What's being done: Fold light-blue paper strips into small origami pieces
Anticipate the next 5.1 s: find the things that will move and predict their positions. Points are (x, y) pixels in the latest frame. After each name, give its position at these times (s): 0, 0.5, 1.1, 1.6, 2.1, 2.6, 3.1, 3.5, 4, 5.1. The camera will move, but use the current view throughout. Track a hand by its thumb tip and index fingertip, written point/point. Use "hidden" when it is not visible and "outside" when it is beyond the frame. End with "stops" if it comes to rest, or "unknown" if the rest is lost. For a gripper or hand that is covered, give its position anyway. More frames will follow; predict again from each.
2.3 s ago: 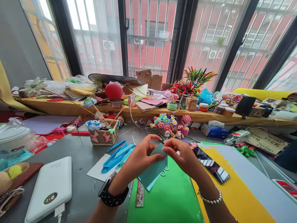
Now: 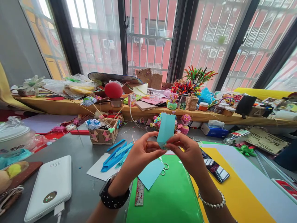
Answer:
small folded light-blue paper: (166, 130) (162, 129) (160, 130) (157, 133) (154, 133) stops
left hand: (167, 151)/(160, 136) (168, 147)/(161, 135) (169, 150)/(163, 139) (167, 147)/(160, 137) (164, 144)/(157, 136) (163, 142)/(156, 135) (163, 142)/(155, 134) (162, 141)/(152, 134) (162, 142)/(152, 134) (162, 143)/(155, 136)
right hand: (166, 145)/(168, 146) (169, 141)/(171, 138) (166, 141)/(167, 147) (166, 144)/(167, 150) (165, 144)/(167, 152) (164, 145)/(166, 153) (163, 146)/(164, 152) (162, 145)/(164, 151) (162, 150)/(165, 148) (160, 152)/(166, 155)

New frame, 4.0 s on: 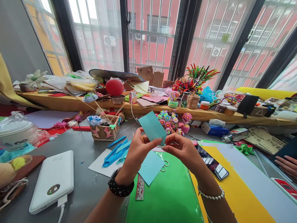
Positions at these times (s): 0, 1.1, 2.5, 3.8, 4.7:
small folded light-blue paper: (153, 128) (153, 129) (160, 131) (162, 150) (161, 152)
left hand: (164, 139)/(154, 131) (163, 140)/(157, 133) (169, 148)/(160, 136) (163, 138)/(166, 140) (164, 138)/(162, 143)
right hand: (163, 147)/(166, 145) (161, 148)/(167, 151) (169, 136)/(170, 145) (172, 140)/(165, 134) (169, 145)/(163, 140)

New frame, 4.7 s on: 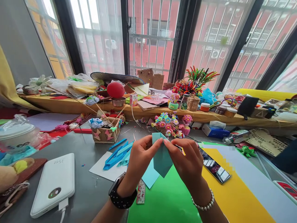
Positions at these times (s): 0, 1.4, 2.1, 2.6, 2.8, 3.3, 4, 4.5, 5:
small folded light-blue paper: (162, 155) (159, 159) (162, 162) (162, 163) (161, 164) (158, 159) (158, 166) (159, 165) (160, 165)
left hand: (165, 140)/(163, 145) (166, 146)/(161, 157) (170, 154)/(168, 156) (171, 152)/(168, 156) (170, 151)/(168, 154) (165, 146)/(162, 151) (166, 144)/(162, 148) (165, 144)/(162, 149) (164, 141)/(161, 148)
right hand: (170, 147)/(164, 142) (168, 147)/(170, 152) (168, 145)/(168, 150) (168, 141)/(170, 151) (168, 140)/(170, 150) (168, 141)/(169, 150) (164, 148)/(165, 156) (165, 148)/(165, 155) (165, 148)/(168, 156)

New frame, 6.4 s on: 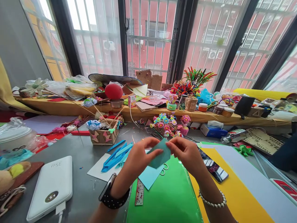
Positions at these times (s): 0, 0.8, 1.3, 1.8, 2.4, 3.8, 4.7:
small folded light-blue paper: (158, 154) (158, 129) (163, 130) (163, 131) (159, 130) (154, 136) (152, 135)
left hand: (162, 149)/(160, 145) (159, 141)/(160, 139) (164, 148)/(162, 139) (165, 146)/(157, 133) (166, 148)/(158, 135) (165, 149)/(158, 140) (162, 144)/(157, 138)
right hand: (167, 143)/(168, 149) (173, 144)/(167, 136) (168, 148)/(165, 147) (169, 143)/(168, 146) (169, 144)/(170, 133) (164, 144)/(164, 149) (161, 151)/(165, 154)

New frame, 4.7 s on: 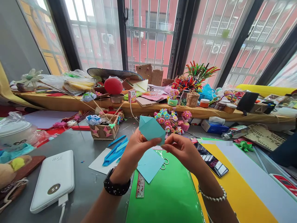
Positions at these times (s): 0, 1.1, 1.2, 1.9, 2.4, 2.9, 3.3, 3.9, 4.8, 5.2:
small folded light-blue paper: (152, 130) (156, 134) (157, 134) (164, 125) (162, 125) (159, 127) (157, 131) (156, 135) (162, 143) (163, 141)
left hand: (163, 139)/(157, 133) (165, 145)/(157, 134) (165, 145)/(158, 134) (166, 142)/(164, 143) (167, 141)/(166, 143) (169, 145)/(168, 149) (167, 145)/(167, 145) (169, 147)/(168, 151) (155, 138)/(154, 140) (156, 138)/(157, 135)
right hand: (162, 146)/(166, 149) (162, 148)/(166, 151) (163, 146)/(167, 151) (166, 139)/(167, 144) (168, 137)/(167, 147) (168, 136)/(166, 144) (169, 136)/(170, 147) (167, 137)/(168, 147) (172, 139)/(171, 140) (174, 139)/(170, 134)

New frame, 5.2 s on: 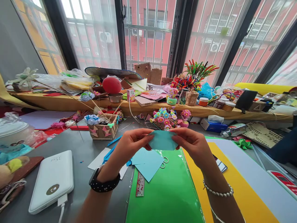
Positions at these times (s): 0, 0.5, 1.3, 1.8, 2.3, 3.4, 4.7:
left hand: (155, 137)/(157, 134) (158, 137)/(163, 136) (156, 144)/(161, 138) (157, 137)/(160, 135) (161, 139)/(163, 137) (163, 141)/(165, 140) (155, 136)/(156, 140)
right hand: (173, 138)/(169, 133) (173, 138)/(168, 136) (175, 140)/(169, 140) (173, 140)/(167, 135) (170, 137)/(167, 138) (167, 138)/(166, 141) (170, 136)/(170, 139)

